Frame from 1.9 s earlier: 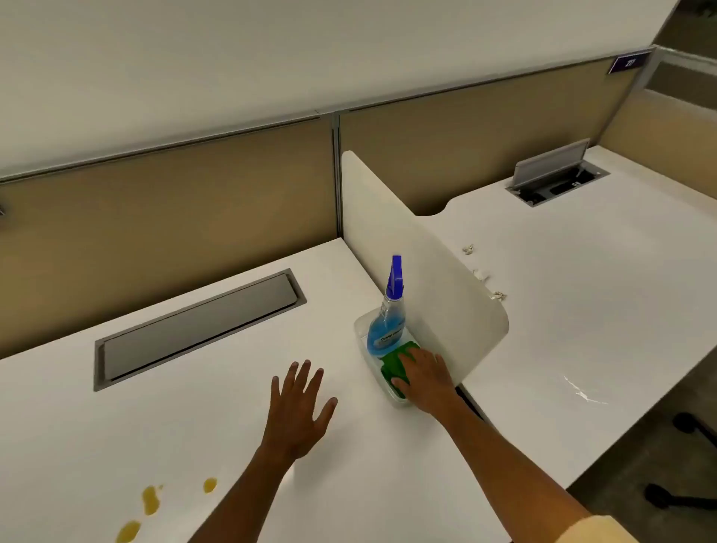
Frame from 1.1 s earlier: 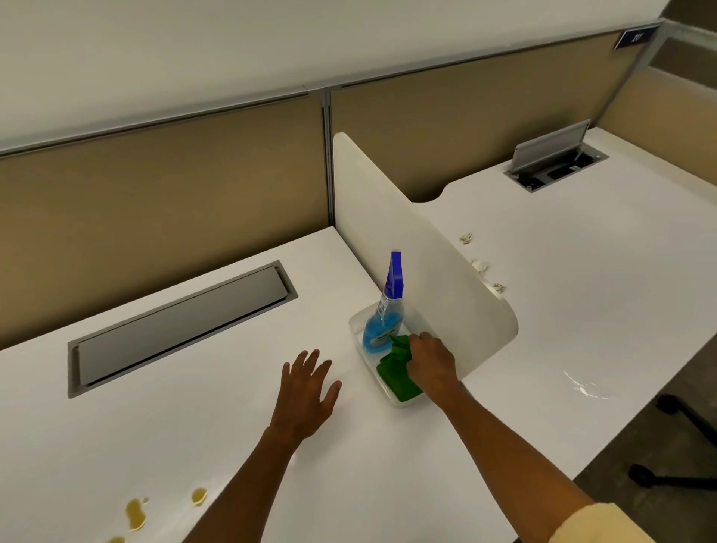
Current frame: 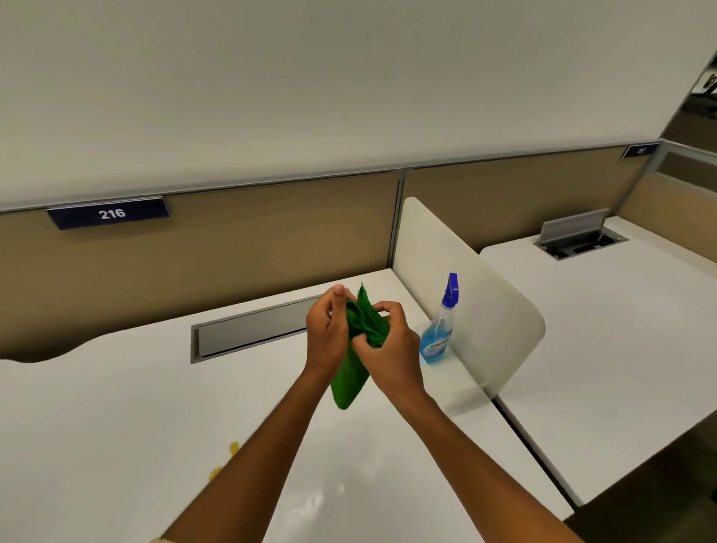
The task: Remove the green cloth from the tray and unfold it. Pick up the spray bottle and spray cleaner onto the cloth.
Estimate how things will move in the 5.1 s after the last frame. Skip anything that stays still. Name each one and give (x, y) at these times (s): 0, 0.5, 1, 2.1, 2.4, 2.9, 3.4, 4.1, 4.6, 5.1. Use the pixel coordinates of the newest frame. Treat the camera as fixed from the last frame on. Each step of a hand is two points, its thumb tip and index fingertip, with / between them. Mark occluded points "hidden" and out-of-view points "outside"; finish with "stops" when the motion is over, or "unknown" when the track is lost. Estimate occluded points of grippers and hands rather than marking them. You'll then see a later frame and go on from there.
green cloth: (356, 347) (278, 391) (224, 395) (189, 341) (188, 366) (239, 356) (302, 347) (329, 323) (320, 322) (285, 321)
blue spray bottle: (441, 326) (441, 326) (441, 326) (441, 326) (441, 326) (441, 326) (441, 326) (438, 325) (439, 324) (417, 310)
left hand: (339, 285)/(356, 306) (248, 307)/(273, 342) (194, 252)/(232, 317) (72, 202)/(154, 256) (96, 222)/(174, 267) (163, 231)/(227, 263) (242, 237)/(297, 260) (278, 228)/(321, 250) (272, 227)/(313, 248) (224, 212)/(274, 240)
right hand: (352, 331)/(373, 306) (271, 373)/(303, 340) (225, 408)/(286, 324) (173, 437)/(184, 398) (139, 489)/(153, 423) (366, 332)/(376, 312) (439, 314)/(463, 302) (431, 301)/(449, 291) (435, 291)/(445, 288) (403, 258)/(405, 267)

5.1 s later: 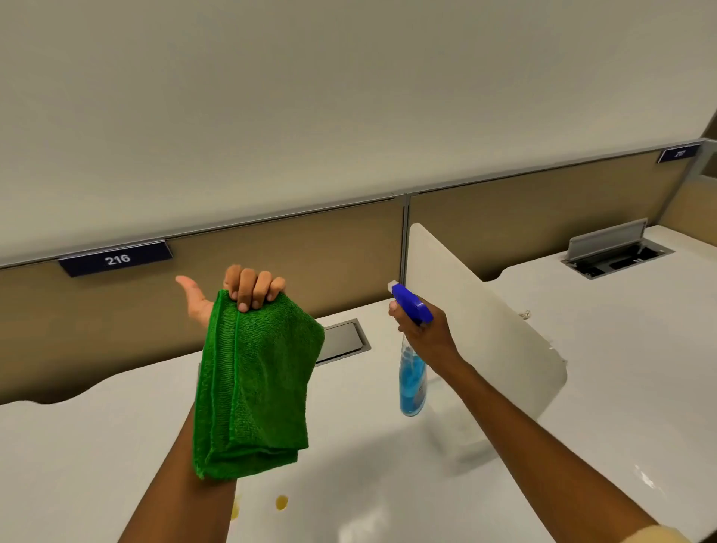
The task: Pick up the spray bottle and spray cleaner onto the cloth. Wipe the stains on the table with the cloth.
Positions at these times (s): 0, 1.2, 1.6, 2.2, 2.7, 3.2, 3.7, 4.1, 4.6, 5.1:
green cloth: (254, 383) (128, 453) (154, 437) (225, 417) (275, 409) (289, 409) (303, 417) (274, 449) (142, 512) (140, 509)
blue spray bottle: (412, 358) (323, 485) (334, 506) (399, 501) (452, 498) (453, 496) (466, 493) stops
left hand: (191, 269)/(240, 297) (43, 322)/(99, 357) (79, 310)/(130, 346) (172, 293)/(215, 328) (231, 293)/(272, 326) (248, 297)/(288, 328) (262, 302)/(299, 335) (234, 310)/(272, 352) (75, 352)/(123, 402) (129, 435)/(93, 425)
right hand: (390, 303)/(397, 309) (241, 455)/(256, 451) (251, 484)/(265, 466) (344, 459)/(356, 451) (426, 449)/(438, 452) (443, 450)/(449, 440) (453, 459)/(481, 406) (359, 421)/(392, 354) (237, 447)/(243, 444) (209, 435)/(215, 434)

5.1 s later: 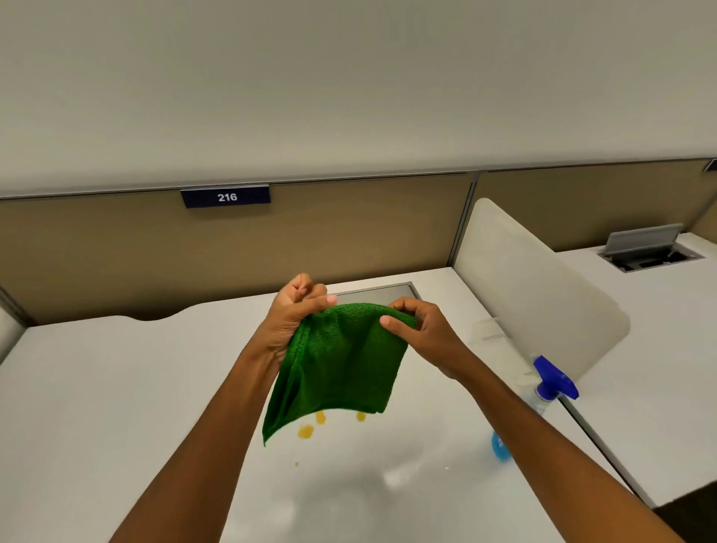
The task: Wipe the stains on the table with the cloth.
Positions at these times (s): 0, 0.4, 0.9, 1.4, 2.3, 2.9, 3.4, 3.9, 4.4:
green cloth: (338, 360) (380, 363) (404, 330) (410, 370) (401, 409) (394, 409) (370, 459) (364, 438) (388, 470)
left hand: (340, 304)/(305, 297) (365, 331)/(374, 299) (367, 317)/(373, 315) (371, 384)/(386, 381) (300, 426)/(281, 400) (215, 482)/(192, 460) stops
right hand: (382, 318)/(383, 320) (411, 317)/(411, 314) (421, 306)/(424, 304) (432, 396)/(432, 391) (389, 410)/(397, 382) (369, 405)/(379, 383) (344, 462)/(353, 429) (336, 436)/(351, 410) (359, 464)/(376, 435)

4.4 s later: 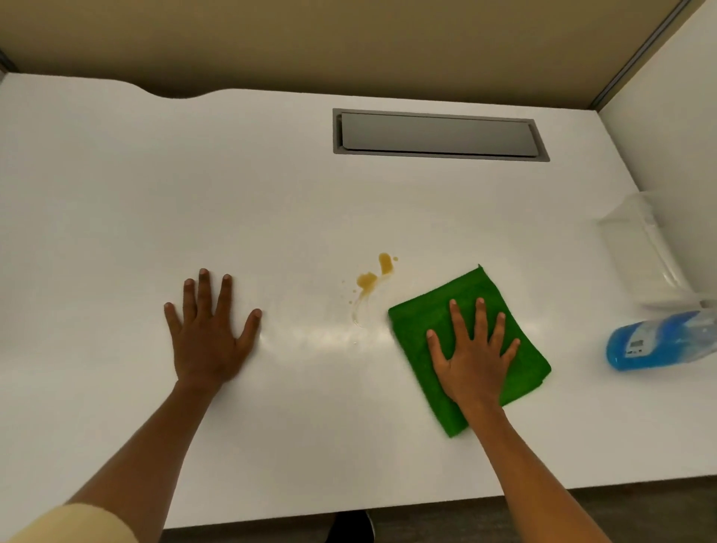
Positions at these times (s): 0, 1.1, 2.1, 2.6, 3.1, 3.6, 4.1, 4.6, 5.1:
green cloth: (468, 348) (396, 257) (335, 256) (341, 347) (324, 263) (348, 347) (368, 258) (366, 343) (339, 299)
left hand: (254, 312)/(223, 280) (251, 312)/(220, 279) (249, 312)/(220, 277) (251, 312)/(222, 278) (250, 312)/(221, 278) (251, 310)/(221, 276) (250, 311)/(220, 277) (251, 311)/(221, 277) (236, 308)/(219, 277)
right hand: (433, 333)/(457, 305) (365, 238)/(396, 223) (301, 242)/(329, 219) (306, 330)/(336, 298) (289, 250)/(318, 225) (312, 333)/(341, 300) (334, 244)/(364, 226) (329, 328)/(360, 298) (303, 283)/(335, 257)

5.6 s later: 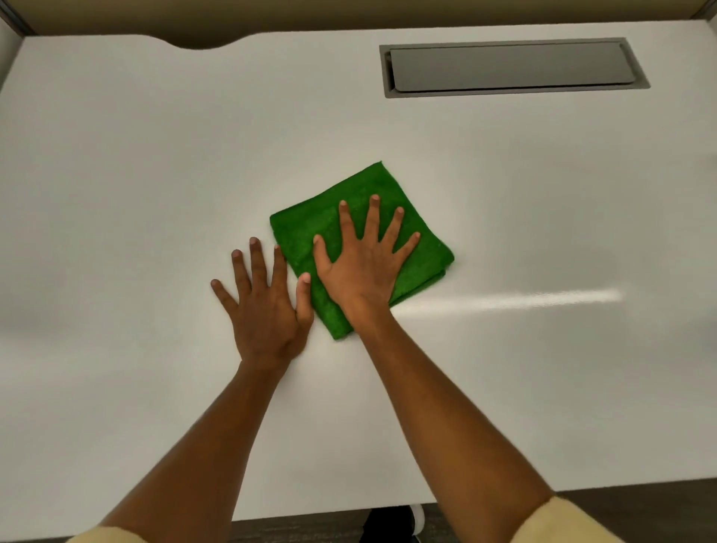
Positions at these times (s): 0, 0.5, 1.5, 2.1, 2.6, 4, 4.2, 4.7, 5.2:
green cloth: (361, 247) (427, 355) (625, 266) (516, 185) (379, 196) (403, 355) (405, 341) (404, 238) (417, 241)
left hand: (299, 278)/(276, 249) (314, 282)/(274, 249) stops
right hand: (319, 237)/(349, 205) (385, 338)/(417, 299) (590, 235)/(627, 224) (480, 161)/(514, 146) (340, 184)/(366, 154) (358, 340)/(389, 296) (360, 322)/(393, 282) (363, 219)/(396, 191) (378, 224)/(408, 195)

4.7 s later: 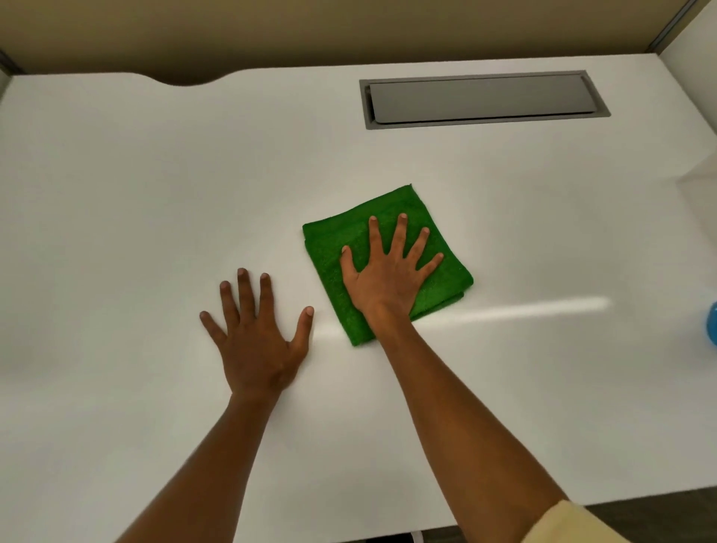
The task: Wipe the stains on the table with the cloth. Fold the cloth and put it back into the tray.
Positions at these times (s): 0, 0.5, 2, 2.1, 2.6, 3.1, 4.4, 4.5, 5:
green cloth: (387, 264) (399, 266) (543, 285) (544, 274) (460, 224) (383, 279) (390, 326) stops
left hand: (304, 310)/(261, 279) (306, 311)/(261, 277) (308, 313)/(263, 280) (308, 313)/(263, 279) (306, 312)/(260, 277) (304, 309)/(259, 276) (310, 320)/(269, 284) (302, 319)/(271, 290) (360, 351)/(345, 359)
right hand: (347, 247)/(378, 219) (361, 252)/(390, 222) (509, 258)/(544, 243) (510, 247)/(545, 234) (423, 202)/(457, 186) (342, 264)/(374, 233) (446, 308)/(458, 292) (442, 310)/(454, 295) (438, 306)/(454, 288)

